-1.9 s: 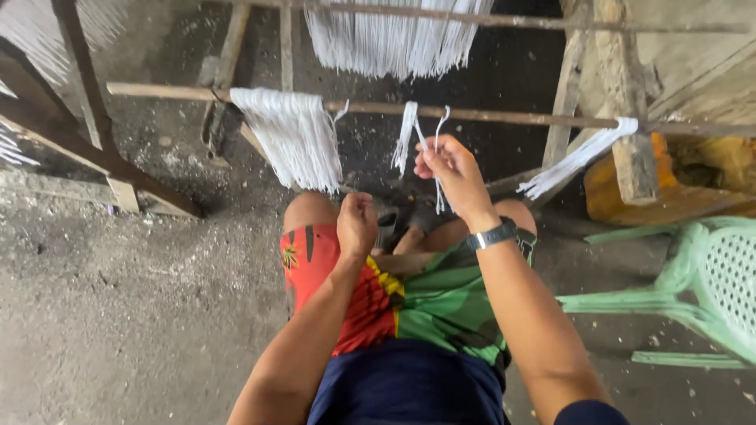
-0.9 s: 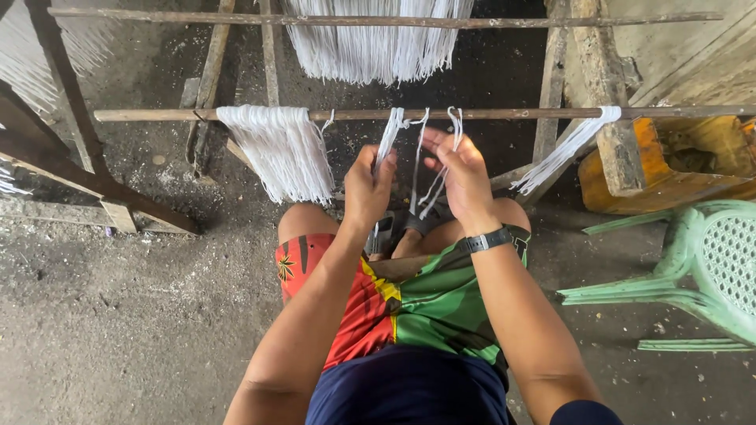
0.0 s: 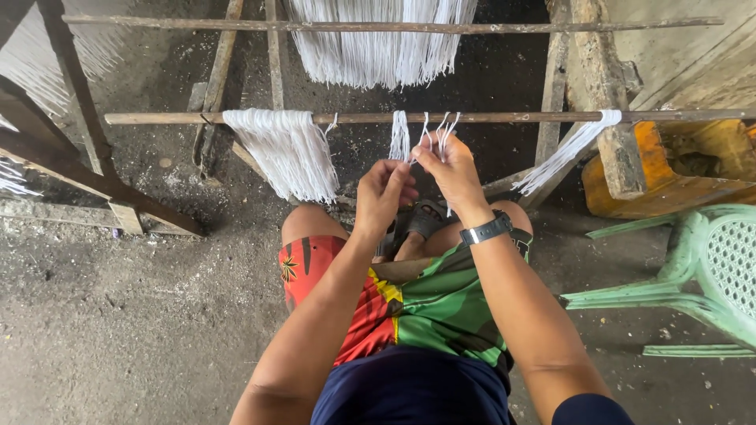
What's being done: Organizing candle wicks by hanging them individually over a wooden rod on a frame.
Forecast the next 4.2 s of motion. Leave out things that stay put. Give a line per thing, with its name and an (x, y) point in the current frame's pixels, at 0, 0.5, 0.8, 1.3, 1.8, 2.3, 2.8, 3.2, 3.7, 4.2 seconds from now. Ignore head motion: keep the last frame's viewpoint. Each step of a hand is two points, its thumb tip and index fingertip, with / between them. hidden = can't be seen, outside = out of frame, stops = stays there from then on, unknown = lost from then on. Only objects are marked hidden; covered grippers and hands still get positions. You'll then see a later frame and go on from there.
small bundle of white wicks: (399, 139) (397, 144) (401, 149) (398, 154) (396, 154) (396, 154) (391, 151) (397, 148) (391, 146) (379, 140)
loose bunch of white wick strands: (444, 144) (439, 143) (435, 144) (429, 161) (430, 172) (428, 183) (434, 177) (433, 165) (434, 148) (438, 157)
left hand: (403, 165)/(409, 174) (405, 162)/(405, 179) (393, 216)/(388, 219) (397, 203)/(397, 200) (385, 201)/(382, 202) (400, 234)/(404, 232) (378, 176)/(383, 176) (392, 177)/(381, 159) (392, 146)/(390, 145) (382, 150)/(385, 156)
right hand: (415, 150)/(421, 149) (407, 152)/(406, 149) (407, 150)/(411, 147) (404, 168)/(410, 165) (407, 198)/(412, 193) (403, 213)/(408, 210) (413, 198)/(410, 196) (419, 171)/(424, 152) (408, 136)/(414, 144) (430, 141)/(430, 141)

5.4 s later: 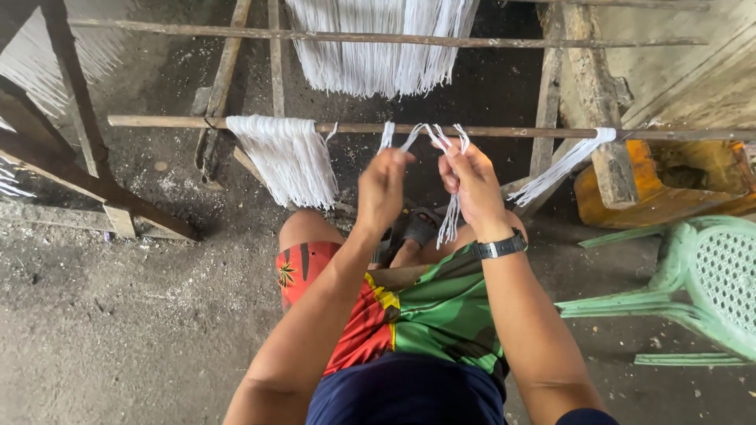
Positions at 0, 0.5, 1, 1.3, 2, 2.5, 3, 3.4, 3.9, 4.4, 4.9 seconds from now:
loose bunch of white wick strands: (452, 175) (450, 173) (454, 174) (453, 173) (455, 179) (458, 176) (457, 181) (475, 172) (466, 181) stops
thin bunch of white wick strands: (409, 142) (406, 158) (418, 169) (407, 166) (409, 153) (401, 152) (412, 150) (399, 141) (421, 162) (427, 170) (423, 171)
left hand: (394, 156)/(410, 159) (414, 173)/(428, 173) (436, 199)/(431, 193) (420, 194)/(419, 194) (413, 157)/(420, 157) (410, 154)/(417, 153) (434, 153)/(434, 155) (399, 141)/(411, 153) (452, 175)/(449, 169) (458, 182)/(456, 183) (445, 187)/(446, 185)
right hand: (449, 149)/(436, 145) (440, 167)/(438, 156) (437, 176)/(442, 169) (441, 174)/(444, 171) (447, 170)/(441, 173) (452, 162)/(452, 168) (451, 176)/(452, 171) (469, 165)/(473, 161) (458, 180)/(458, 168) (462, 190)/(467, 182) (468, 193)/(467, 183)

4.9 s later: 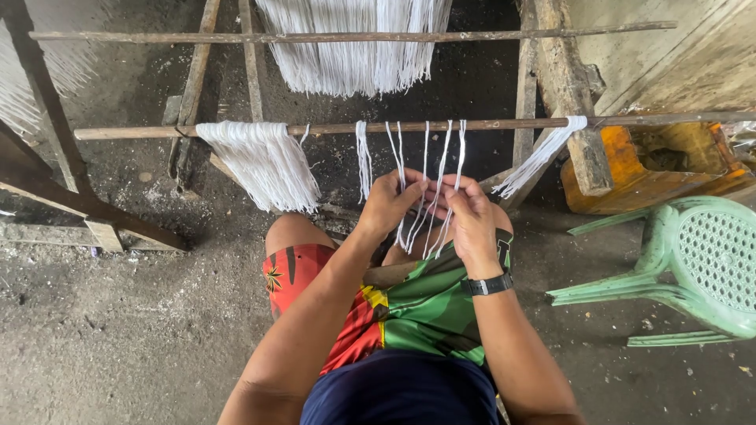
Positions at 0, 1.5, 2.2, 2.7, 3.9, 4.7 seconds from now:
small bundle of white wicks: (364, 158) (364, 158) (364, 158) (364, 158) (364, 158) (335, 155)
loose bunch of white wick strands: (446, 181) (442, 184) (438, 177) (437, 174) (436, 147) (436, 147)
thin bunch of white wick strands: (400, 169) (402, 179) (397, 178) (391, 183) (395, 185) (398, 147)
left hand: (423, 184)/(425, 182) (415, 232)/(419, 232) (414, 237)/(416, 239) (396, 246)/(400, 248) (398, 257)/(409, 268) (356, 167)/(359, 169)
right hand: (447, 189)/(445, 179) (438, 201)/(435, 189) (432, 188)/(424, 174) (444, 174)/(428, 163) (434, 173)/(434, 153) (375, 148)/(378, 146)

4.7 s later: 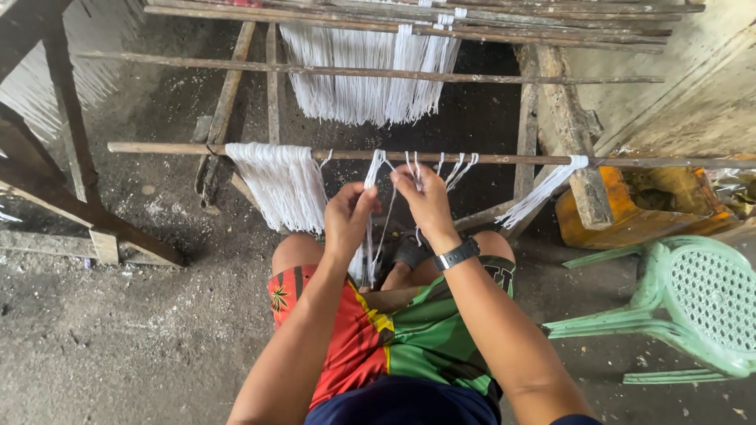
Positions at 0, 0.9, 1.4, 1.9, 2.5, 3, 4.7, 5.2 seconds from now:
small bundle of white wicks: (372, 179) (372, 184) (374, 187) (376, 187) (373, 188) (351, 191) stops
thin bunch of white wick strands: (415, 175) (408, 184) (409, 192) (409, 190) (412, 193) (414, 198) (399, 198) (403, 211)
left hand: (375, 192)/(376, 193) (371, 197)/(364, 196) (386, 207)/(378, 201) (384, 219)/(386, 219) (372, 215)/(374, 219) (364, 224)/(365, 228) (385, 246)/(376, 249) (363, 266)/(367, 260)
right hand: (393, 175)/(395, 173) (381, 186)/(387, 186) (383, 194)/(389, 191) (377, 204)/(385, 201) (387, 212)/(390, 206) (396, 213)/(398, 211) (380, 216)/(378, 214) (388, 219)/(382, 215)

